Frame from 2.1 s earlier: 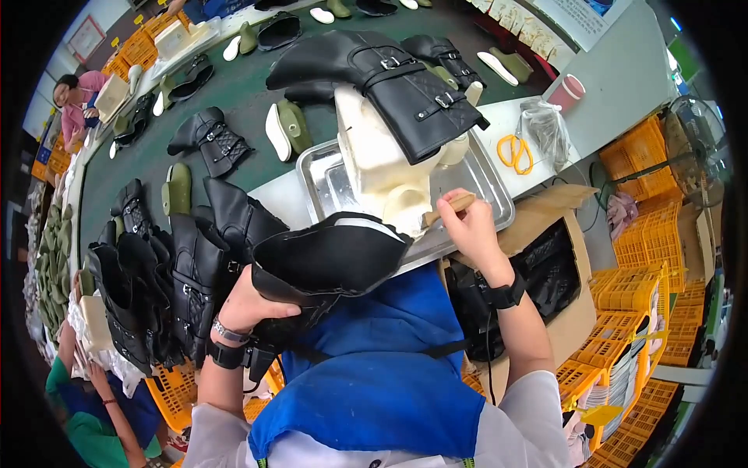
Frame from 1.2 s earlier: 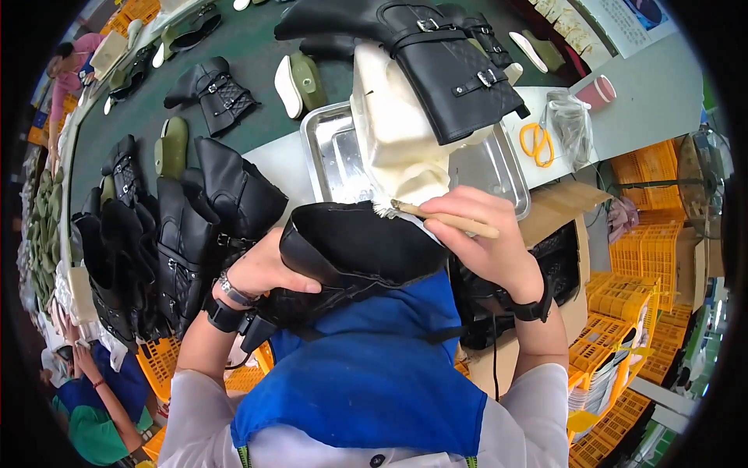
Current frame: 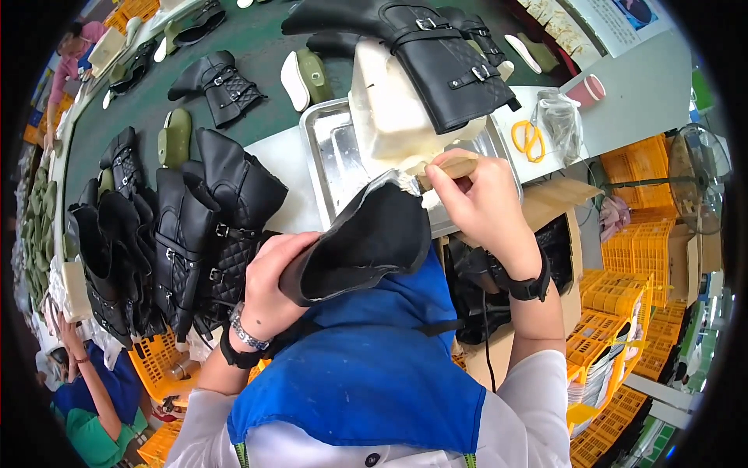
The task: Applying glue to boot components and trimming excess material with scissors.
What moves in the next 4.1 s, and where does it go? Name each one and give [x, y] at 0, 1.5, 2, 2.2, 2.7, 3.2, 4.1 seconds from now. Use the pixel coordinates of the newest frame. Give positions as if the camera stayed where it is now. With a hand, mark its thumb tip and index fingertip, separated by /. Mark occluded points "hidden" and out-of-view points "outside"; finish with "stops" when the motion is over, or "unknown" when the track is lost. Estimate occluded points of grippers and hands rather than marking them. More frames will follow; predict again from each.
wooden-handled glue brush: [435, 174] [458, 140] [431, 169] [435, 156] [389, 217] [396, 201] [386, 205]
black buckled boot upper: [351, 252] [300, 220] [283, 195] [280, 196] [263, 180] stops
left hand: [326, 278]/[318, 236] [290, 264]/[293, 219] [283, 233]/[275, 196] [284, 236]/[275, 197] [259, 213]/[265, 178] [259, 212]/[268, 185] [257, 216]/[269, 186]
right hand: [433, 171]/[437, 175] [447, 135]/[445, 133] [432, 160]/[423, 161] [425, 151]/[424, 149] [378, 220]/[383, 209] [397, 196]/[389, 194] [380, 205]/[380, 197]

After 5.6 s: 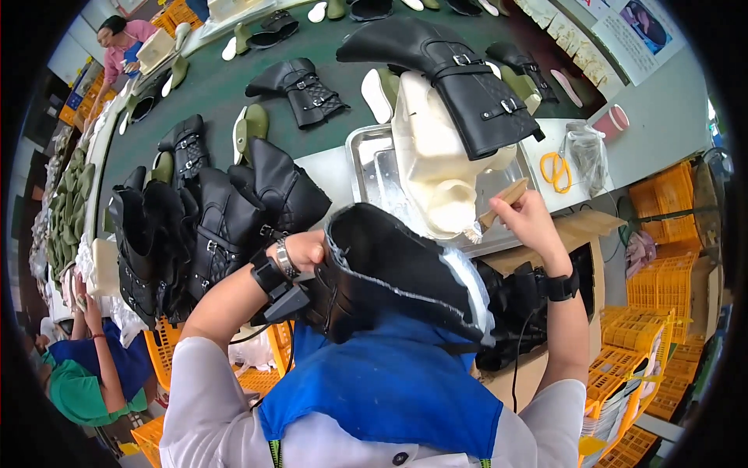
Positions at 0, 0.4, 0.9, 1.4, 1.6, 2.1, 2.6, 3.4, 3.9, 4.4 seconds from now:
wooden-handled glue brush: [498, 207] [463, 178] [427, 216] [462, 231] [466, 235] [458, 232] [487, 207] [444, 231] [586, 208] [475, 205]
black buckled boot upper: [380, 278] [396, 285] [394, 284] [397, 281] [399, 289] [398, 285] [400, 284] [395, 292] [371, 202] [361, 202]
left hand: [328, 259]/[368, 235] [340, 258]/[382, 251] [346, 258]/[388, 250] [341, 279]/[389, 255] [342, 295]/[388, 266] [343, 284]/[387, 254] [346, 286]/[387, 254] [344, 285]/[390, 258] [342, 259]/[326, 181] [334, 258]/[303, 201]
right hand: [494, 200]/[493, 204] [462, 178]/[450, 177] [418, 231]/[425, 219] [453, 243]/[458, 238] [458, 249]/[462, 245] [445, 244]/[452, 237] [469, 225]/[476, 222] [431, 245]/[420, 226] [613, 201]/[591, 196] [465, 205]/[469, 208]

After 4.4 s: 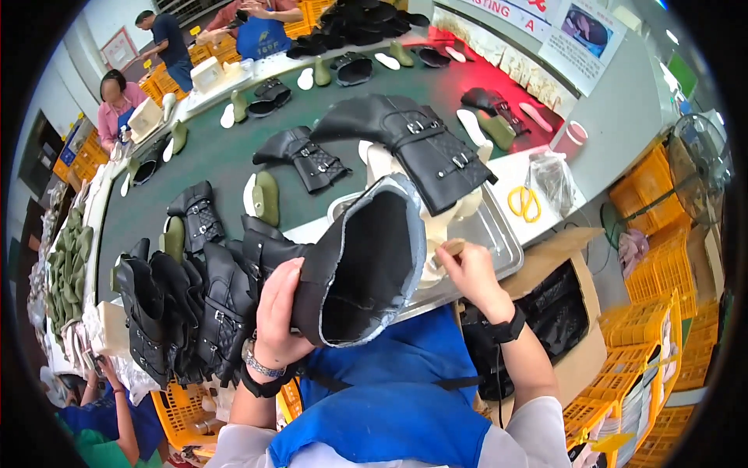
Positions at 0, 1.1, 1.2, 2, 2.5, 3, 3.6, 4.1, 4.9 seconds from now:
wooden-handled glue brush: [446, 252] [426, 250] stops
black buckled boot upper: [345, 263] [309, 181] [306, 192] [99, 180] [136, 229] [155, 235] stops
black buckled boot upper: [143, 314] [143, 314] [143, 314] [143, 314] [143, 314] [143, 314] [143, 314] [158, 302] [360, 313]
left hand: [328, 312]/[298, 267] [312, 267]/[241, 219] [290, 277]/[222, 234] [80, 224]/[83, 222] [129, 251]/[127, 247] [104, 233]/[105, 228] [90, 277]/[74, 232] [176, 328]/[135, 278] [354, 371]/[334, 310]
right hand: [439, 253]/[444, 255] [325, 286]/[322, 247] [322, 279]/[317, 242] [329, 311]/[317, 282] [374, 322]/[368, 311] [374, 330]/[366, 316] [413, 353]/[401, 342] [409, 351]/[398, 342] [387, 329]/[371, 309]

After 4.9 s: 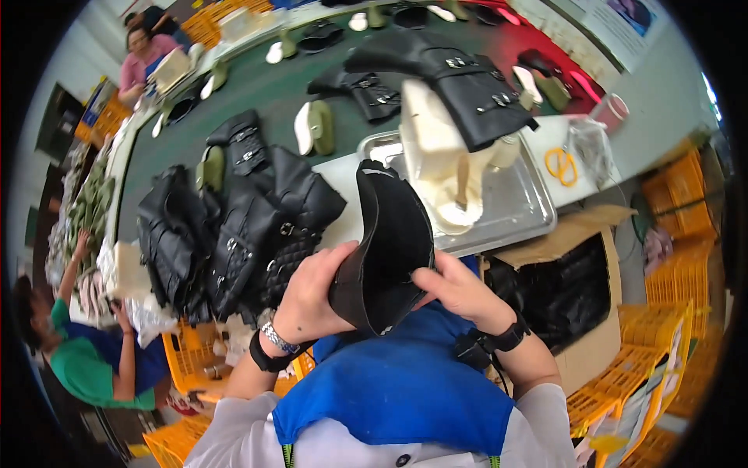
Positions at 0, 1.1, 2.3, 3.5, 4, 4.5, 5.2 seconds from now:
wooden-handled glue brush: [462, 184] [467, 183] [481, 181] [462, 154] [507, 164] [467, 151] [455, 177]
black buckled boot upper: [383, 252] [331, 248] [379, 256] [410, 230] [409, 214] [391, 212] [368, 183]
left hand: [369, 316]/[355, 245] [303, 284]/[330, 244] [328, 283]/[376, 256] [382, 265]/[394, 210] [381, 261]/[392, 200] [370, 257]/[366, 199] [358, 227]/[343, 172]
right hand: [410, 272]/[395, 250] [464, 191]/[472, 180] [487, 184]/[475, 180] [449, 160]/[461, 166] [497, 159]/[495, 164] [453, 149]/[454, 152] [451, 170]/[447, 175]

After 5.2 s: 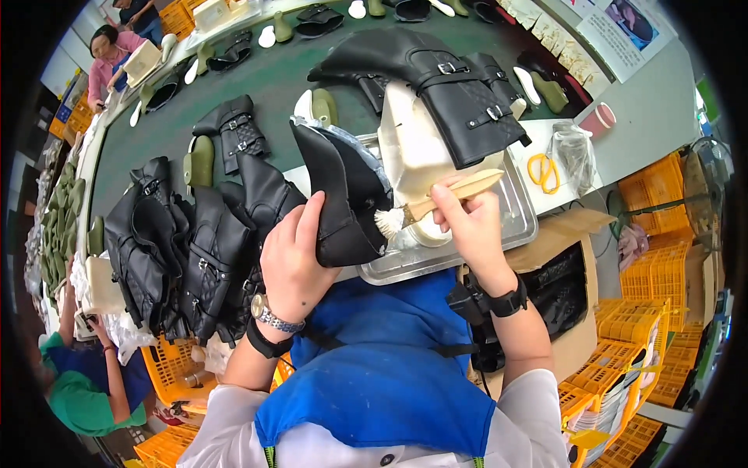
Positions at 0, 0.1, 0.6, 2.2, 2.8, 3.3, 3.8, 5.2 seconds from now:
wooden-handled glue brush: [441, 199] [445, 192] [438, 217] [462, 213] [487, 180] [423, 228] [428, 223] [489, 205]
black buckled boot upper: [345, 201] [344, 202] [347, 203] [294, 239] [372, 289] [373, 290] [374, 291] [352, 290]
left hand: [335, 247]/[318, 193] [335, 249]/[318, 196] [337, 248]/[322, 198] [259, 276]/[278, 222] [325, 303]/[374, 278] unknown
right hand: [435, 189]/[430, 193] [436, 183]/[432, 188] [422, 216]/[425, 211] [454, 210]/[456, 208] [489, 176]/[477, 179] [411, 238]/[400, 220] [419, 234]/[411, 221] [475, 210]/[463, 208]

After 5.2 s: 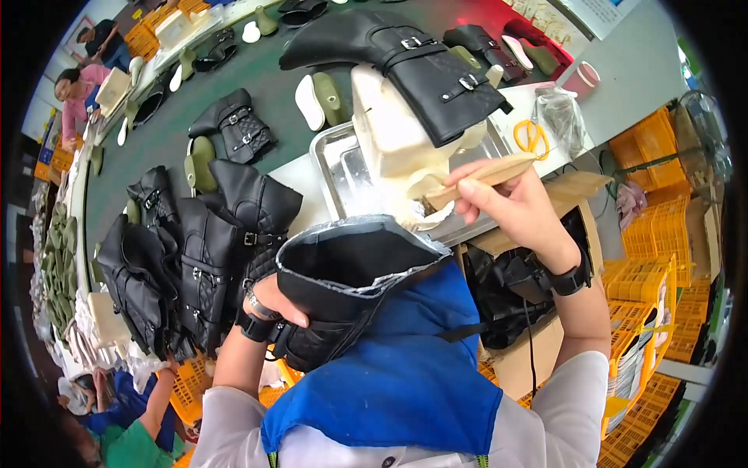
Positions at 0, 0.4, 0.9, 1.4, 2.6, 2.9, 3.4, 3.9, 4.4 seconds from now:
wooden-handled glue brush: [473, 181] [464, 193] [504, 169] [463, 230] [483, 172] [509, 167] [436, 181] [415, 199] [415, 199]
black buckled boot upper: [345, 287] [336, 288] [292, 241] [272, 160] [311, 164] [274, 164] [249, 211] [282, 176] [200, 198]
left hand: [303, 330]/[338, 270] [305, 332]/[310, 258] [296, 287]/[256, 230] [276, 213]/[270, 208] [305, 229]/[277, 192] [288, 236]/[233, 194] [255, 233]/[260, 208] [305, 225]/[237, 178] [213, 285]/[214, 267]
right hand: [459, 188]/[447, 187] [455, 191]/[441, 191] [520, 158]/[496, 157] [475, 218]/[455, 210] [476, 165]/[457, 158] [500, 160]/[484, 153] [438, 201]/[440, 189] [366, 263]/[366, 216] [288, 255]/[278, 236]

